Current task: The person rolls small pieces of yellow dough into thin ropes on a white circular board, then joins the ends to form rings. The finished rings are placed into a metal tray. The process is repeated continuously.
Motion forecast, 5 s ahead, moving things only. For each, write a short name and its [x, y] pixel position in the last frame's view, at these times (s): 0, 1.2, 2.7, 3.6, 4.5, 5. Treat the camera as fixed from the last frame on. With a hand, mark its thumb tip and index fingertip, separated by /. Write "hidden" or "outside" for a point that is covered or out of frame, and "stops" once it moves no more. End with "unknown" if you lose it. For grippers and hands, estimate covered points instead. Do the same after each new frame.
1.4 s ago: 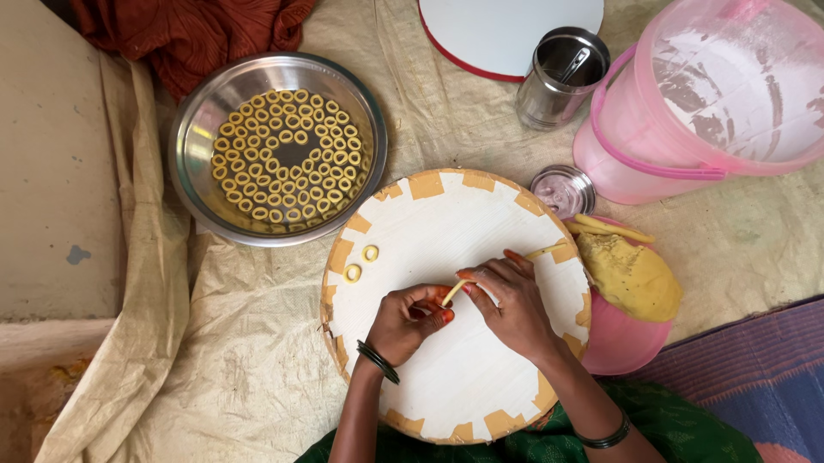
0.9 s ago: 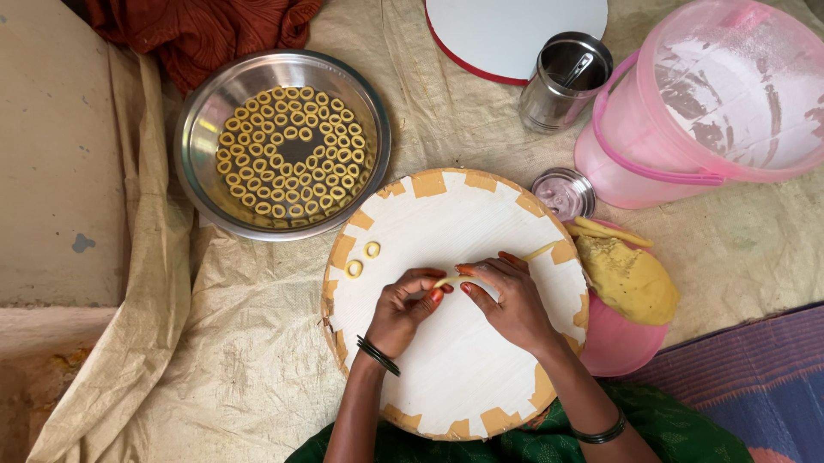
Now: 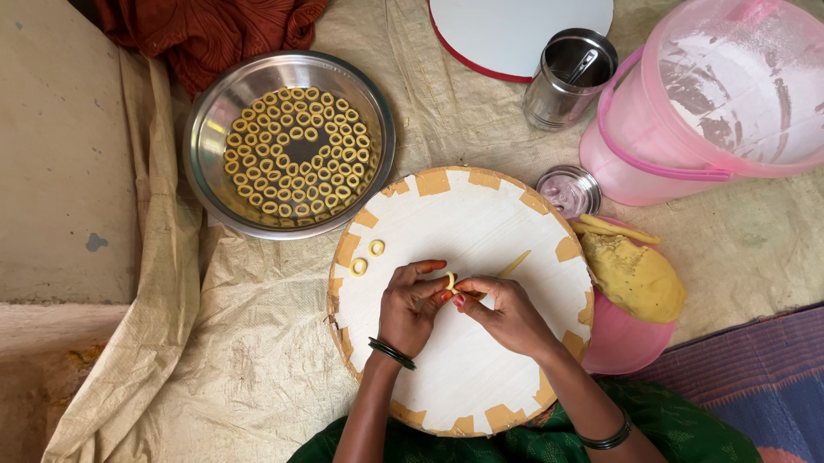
thin yellow dough rope: [496, 277] [499, 277] [493, 286] [512, 271] [512, 271] [480, 284]
yellow dough ring: hidden [416, 274] [411, 271] [467, 290] [407, 232] [399, 230]
left hand: [451, 296]/[455, 279] [413, 275]/[420, 280] [417, 281]/[420, 272] [465, 299]/[468, 290] [372, 262]/[375, 241] [388, 264]/[394, 246]
right hand: [455, 299]/[454, 294] [463, 294]/[460, 287] [460, 295]/[461, 286] [459, 303]/[450, 275] [417, 238]/[398, 204] [471, 301]/[469, 285]

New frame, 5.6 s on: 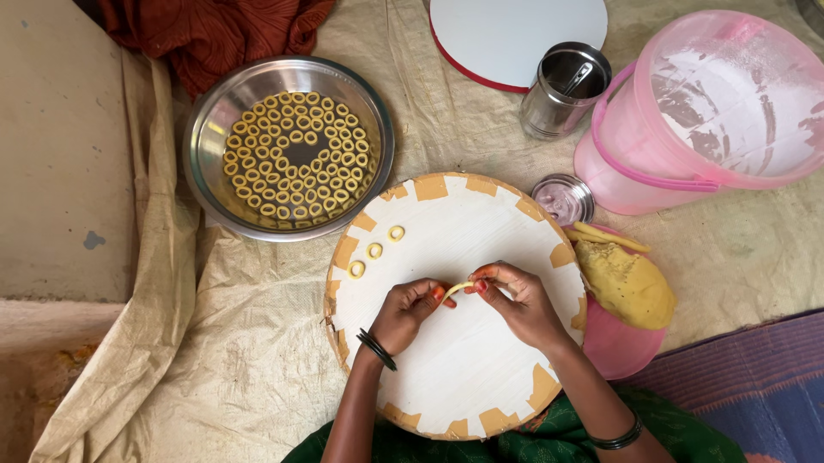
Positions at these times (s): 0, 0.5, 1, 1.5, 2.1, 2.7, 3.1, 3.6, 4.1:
yellow dough ring: hidden hidden hidden hidden [445, 283] [421, 284] [419, 281] [422, 271] [417, 273]
left hand: [442, 294]/[454, 296] [438, 293]/[451, 288] [438, 290]/[446, 286] [450, 300]/[456, 284] [443, 298]/[446, 286] [419, 286]/[428, 292] [422, 292]/[426, 287] [411, 279]/[424, 272] [421, 284]/[425, 278]
right hand: [477, 288]/[471, 283] [466, 298]/[460, 283] [457, 302]/[457, 293] [457, 309]/[455, 300] [463, 300]/[461, 295] [463, 298]/[460, 294] [462, 298]/[459, 294] [459, 297]/[458, 292] [457, 297]/[457, 288]

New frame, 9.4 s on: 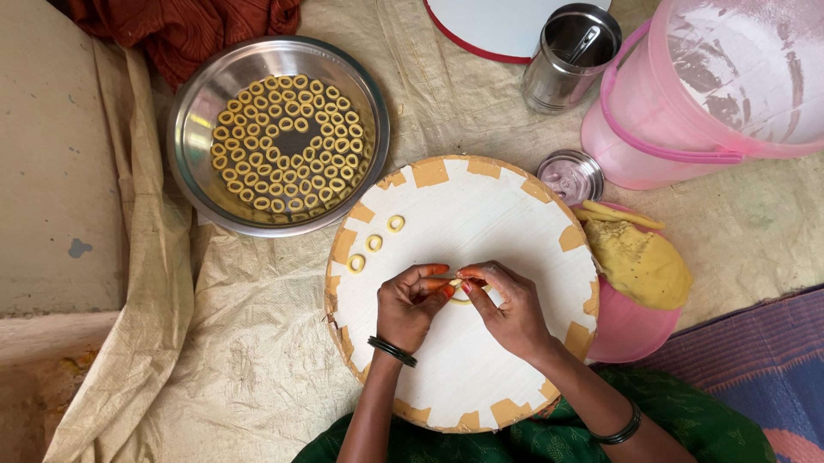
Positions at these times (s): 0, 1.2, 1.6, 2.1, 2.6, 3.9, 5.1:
yellow dough ring: [456, 282] [420, 269] [437, 275] [455, 284] stops
left hand: [449, 292]/[447, 270] [407, 271]/[413, 258] [424, 281]/[428, 265] [443, 288]/[445, 270] [445, 291]/[446, 270] stops

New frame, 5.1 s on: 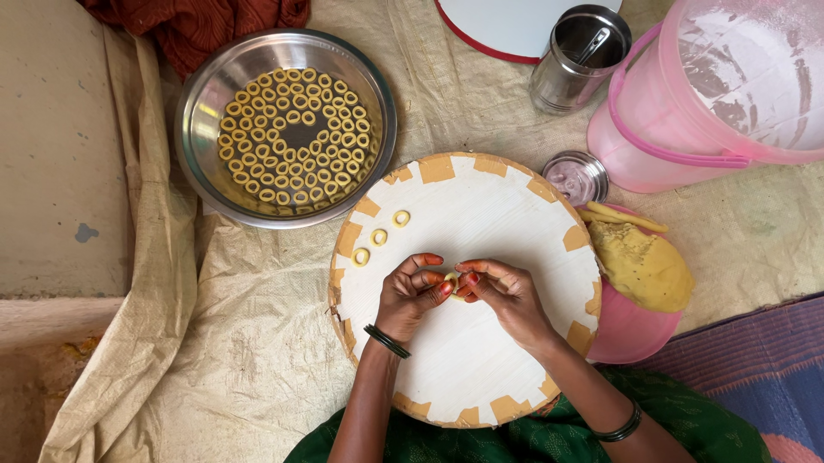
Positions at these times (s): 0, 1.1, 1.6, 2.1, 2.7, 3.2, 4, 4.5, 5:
thin yellow dough rope: [462, 300] [462, 300] [461, 298] [473, 278] [467, 270] [467, 281] [480, 268] [471, 278] [469, 279]
yellow dough ring: [453, 278] [424, 196] [416, 198] stops
yellow dough ring: hidden hidden hidden hidden hidden hidden [452, 267] [429, 263] [417, 261]
left hand: [452, 286]/[446, 260] [398, 256]/[398, 238] [399, 257]/[399, 236] [451, 289]/[465, 276] [447, 276]/[459, 279] [458, 282]/[464, 268] [451, 283]/[450, 272] [427, 269]/[434, 270] [421, 271]/[425, 267]
right hand: [470, 278]/[457, 268] [433, 196]/[428, 183] [474, 307]/[470, 283] [486, 281]/[479, 273] [475, 286]/[468, 274] [471, 298]/[462, 287] [483, 277]/[476, 273] [475, 284]/[467, 284] [472, 285]/[467, 284]

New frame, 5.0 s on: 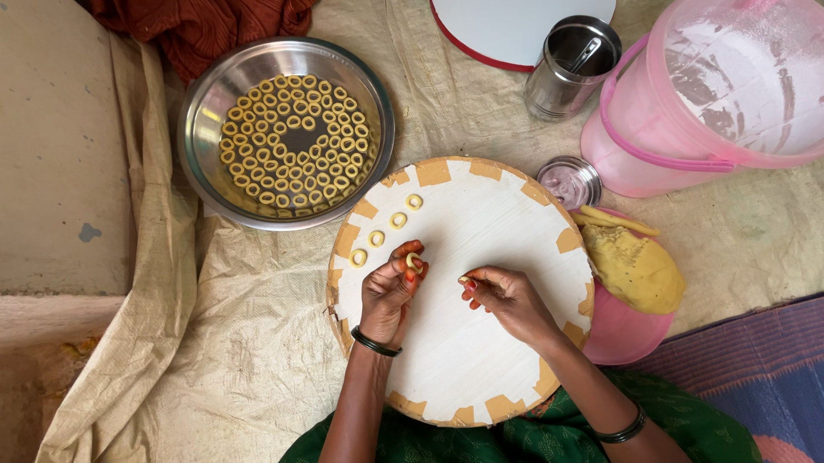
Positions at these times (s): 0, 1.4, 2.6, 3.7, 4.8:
thin yellow dough rope: [463, 279] hidden [441, 290] hidden hidden
yellow dough ring: [413, 261] [370, 241] [432, 227] [420, 182] [420, 182]
left hand: [417, 271]/[421, 267] [373, 246]/[375, 237] [397, 262]/[395, 246] [377, 258]/[377, 241] [379, 258]/[377, 241]
right hand: [467, 286]/[462, 285] [443, 205]/[461, 162] [439, 226]/[433, 215] [431, 207]/[444, 165] [430, 277]/[429, 230]

